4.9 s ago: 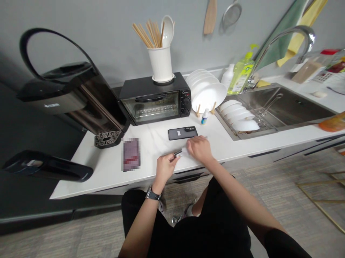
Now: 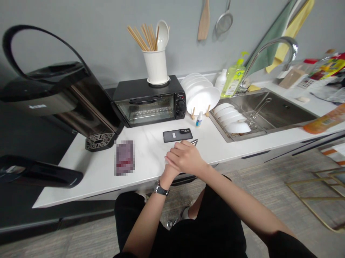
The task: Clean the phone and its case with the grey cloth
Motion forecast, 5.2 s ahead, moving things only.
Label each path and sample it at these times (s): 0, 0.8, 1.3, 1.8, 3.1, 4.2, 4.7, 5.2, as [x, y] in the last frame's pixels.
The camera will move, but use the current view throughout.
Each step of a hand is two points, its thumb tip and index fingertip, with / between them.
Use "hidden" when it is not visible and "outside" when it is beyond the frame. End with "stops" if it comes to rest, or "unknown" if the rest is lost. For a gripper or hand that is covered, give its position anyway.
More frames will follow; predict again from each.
black smartphone: [191, 144] [182, 153] [191, 150] [182, 153] [185, 153] [183, 155] [189, 152] [182, 153]
grey cloth: hidden hidden hidden [184, 151] hidden hidden [177, 153] hidden
left hand: [183, 156]/[183, 153] [179, 158]/[178, 162] [178, 158]/[178, 164] [181, 156]/[181, 160] [180, 157]/[181, 161] [182, 158]/[183, 162] [180, 158]/[181, 164] [182, 154]/[177, 154]
right hand: [169, 150]/[174, 152] [180, 149]/[177, 150] [173, 156]/[172, 151] [185, 148]/[182, 147] [181, 152]/[178, 149] [183, 150]/[179, 148] [179, 152]/[175, 150] [190, 140]/[187, 148]

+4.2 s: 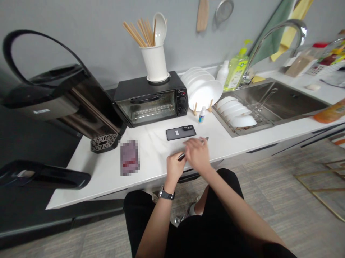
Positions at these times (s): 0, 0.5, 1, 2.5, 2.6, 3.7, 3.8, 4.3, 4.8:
black smartphone: [188, 152] [194, 149] [186, 150] [180, 143] [181, 143] [185, 150] stops
grey cloth: hidden [182, 150] hidden hidden hidden [192, 143] [194, 145] [182, 148] [192, 146]
left hand: [187, 155]/[188, 159] [185, 155]/[186, 161] [186, 151]/[182, 151] [182, 147]/[184, 147] [182, 148]/[184, 149] [184, 161]/[182, 148] [178, 161]/[175, 148] [172, 160]/[167, 140] [174, 160]/[169, 140]
right hand: [187, 147]/[183, 146] [183, 149]/[180, 148] [194, 136]/[191, 145] [177, 139]/[177, 138] [176, 141]/[177, 141] [194, 145]/[190, 145] [195, 148]/[190, 144] [181, 156]/[178, 145] [190, 155]/[188, 142]

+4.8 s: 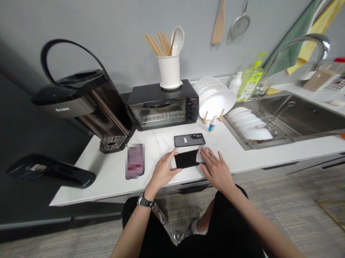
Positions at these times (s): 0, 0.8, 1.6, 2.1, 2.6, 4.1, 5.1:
grey cloth: [201, 156] [177, 160] [196, 153] [193, 153] [197, 152] [198, 154] [186, 158]
right hand: [198, 165]/[196, 151] [176, 179]/[178, 160] [189, 166]/[192, 151] [187, 166]/[190, 152] [192, 164]/[195, 150] [191, 166]/[196, 151] [181, 174]/[185, 155]

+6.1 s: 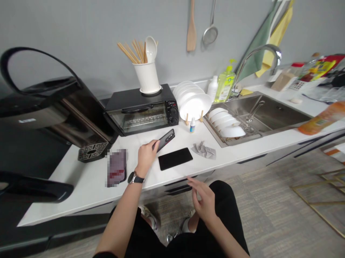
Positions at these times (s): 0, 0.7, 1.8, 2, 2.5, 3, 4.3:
black smartphone: [176, 158] [184, 169] [167, 157] stops
dark phone case with camera cutout: [164, 140] [159, 154] hidden hidden hidden hidden hidden
grey cloth: [204, 150] [204, 150] [204, 150] [204, 150] [204, 150] [204, 150] [171, 151]
left hand: [159, 144]/[159, 142] [159, 167]/[150, 150] [163, 172]/[161, 157] [162, 171]/[161, 155] [165, 173]/[165, 162] [158, 166]/[158, 155] [166, 171]/[157, 150]
right hand: [193, 189]/[185, 180] [186, 181]/[170, 178] [179, 148]/[178, 143] [176, 149]/[176, 146] [178, 146]/[175, 143] [177, 150]/[175, 145] [169, 161]/[169, 149]

